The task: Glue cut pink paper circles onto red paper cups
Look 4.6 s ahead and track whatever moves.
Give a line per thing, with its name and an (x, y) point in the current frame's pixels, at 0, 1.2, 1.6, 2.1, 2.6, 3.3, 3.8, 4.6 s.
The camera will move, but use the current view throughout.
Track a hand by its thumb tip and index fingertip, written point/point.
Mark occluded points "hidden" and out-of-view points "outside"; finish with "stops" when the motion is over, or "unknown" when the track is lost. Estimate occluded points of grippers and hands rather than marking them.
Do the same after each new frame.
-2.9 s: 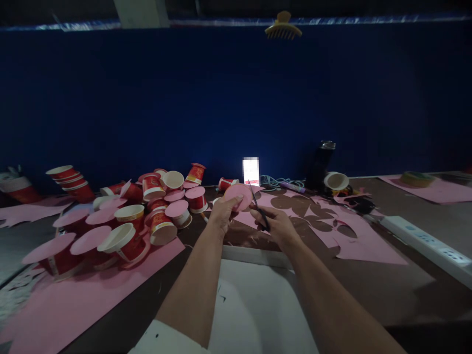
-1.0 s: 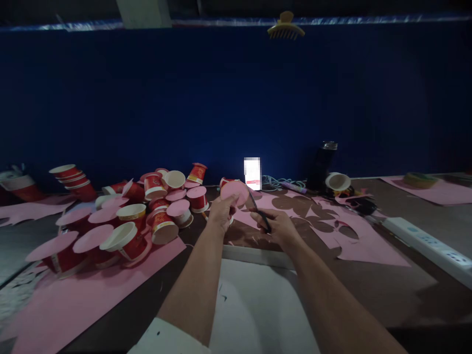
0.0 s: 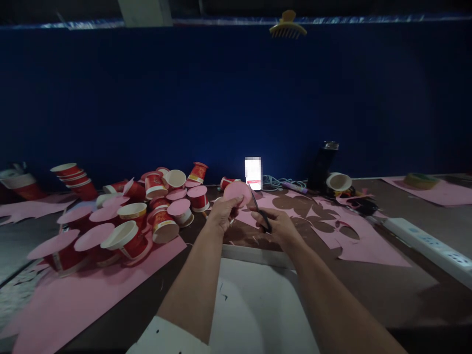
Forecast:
left hand: (244, 195)/(238, 198) (242, 194)/(236, 195) (244, 195)/(238, 198) (243, 194)/(237, 197) (242, 193)/(236, 196) (236, 190)/(231, 192) (241, 192)/(236, 194) (243, 194)/(238, 195)

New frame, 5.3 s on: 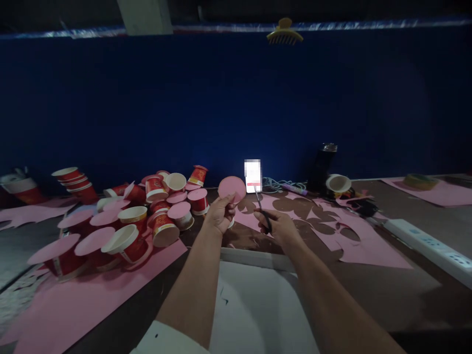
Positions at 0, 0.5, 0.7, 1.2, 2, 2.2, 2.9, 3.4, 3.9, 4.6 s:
left hand: (237, 194)/(231, 196) (236, 193)/(232, 194) (237, 194)/(232, 193) (239, 195)/(235, 194) (243, 196)/(238, 196) stops

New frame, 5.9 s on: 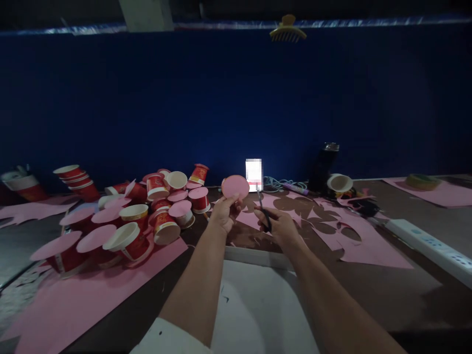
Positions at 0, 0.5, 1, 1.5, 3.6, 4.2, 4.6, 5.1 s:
pink paper circle: (235, 188) (231, 183) (233, 182) (233, 182) (246, 187) stops

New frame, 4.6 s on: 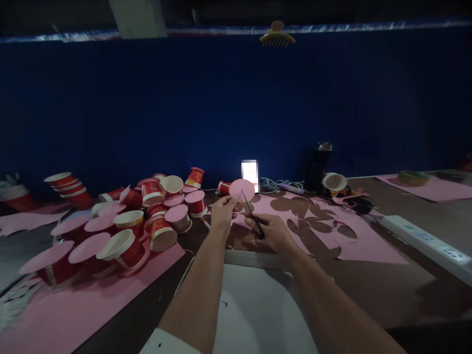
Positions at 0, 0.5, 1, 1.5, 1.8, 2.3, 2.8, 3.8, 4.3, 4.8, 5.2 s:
pink paper circle: (242, 191) (242, 190) (227, 186) (246, 193) (255, 200) (261, 207) (255, 204) (252, 213) (251, 214) (250, 226) (251, 227)
black-handled scissors: (252, 214) (251, 215) (260, 219) (260, 223) (266, 223) (267, 226) stops
purple and white glue stick: (292, 189) (292, 189) (292, 189) (292, 189) (292, 189) (292, 189) (292, 189) (292, 188) (281, 199) (264, 216) (261, 217)
purple glue stick cap: hidden hidden hidden hidden hidden hidden hidden (285, 186) (278, 192) (266, 203) (256, 208)
left hand: (240, 195)/(237, 198) (239, 195)/(236, 198) (227, 192)/(224, 195) (242, 198)/(240, 201) (249, 204)/(248, 206) (253, 212)/(252, 215) (247, 210)/(246, 212) (246, 219)/(245, 219) (246, 221)/(242, 214) (245, 225)/(245, 214) (243, 228)/(241, 218)
right hand: (244, 220)/(244, 216) (244, 221)/(243, 216) (255, 223)/(263, 223) (263, 231)/(266, 229) (268, 227)/(272, 219) (271, 229)/(271, 228) (271, 229)/(271, 228) (294, 189)/(294, 186) unknown

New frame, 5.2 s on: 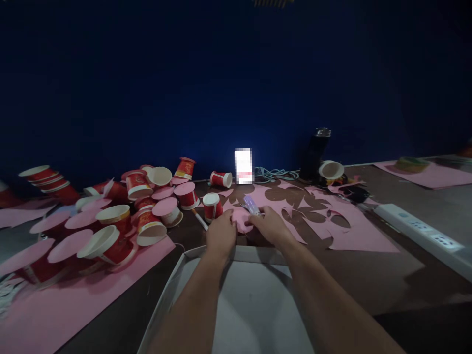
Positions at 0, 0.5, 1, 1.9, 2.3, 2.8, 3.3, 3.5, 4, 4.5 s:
purple and white glue stick: (254, 208) (253, 211) (251, 214) (253, 211) (250, 213) (258, 204) (275, 200) (270, 199) (262, 203) (259, 205)
purple glue stick cap: (248, 200) (245, 203) (243, 207) (240, 202) (237, 209) (247, 215) (241, 209) (235, 208) (241, 202) (241, 202)
left hand: (234, 220)/(233, 209) (235, 221)/(240, 216) (238, 226)/(239, 223) (233, 213)/(234, 205) (232, 200)/(233, 200) (251, 211)/(249, 206) (248, 209)/(240, 203) (238, 211)/(233, 204) (233, 213)/(234, 204) (238, 228)/(240, 229)
right hand: (250, 218)/(253, 212) (247, 217)/(248, 218) (249, 220)/(249, 220) (249, 216)/(249, 208) (243, 217)/(243, 206) (253, 200)/(255, 213) (273, 189)/(267, 203) (264, 193)/(265, 205) (259, 197)/(259, 206) (255, 200)/(254, 209)

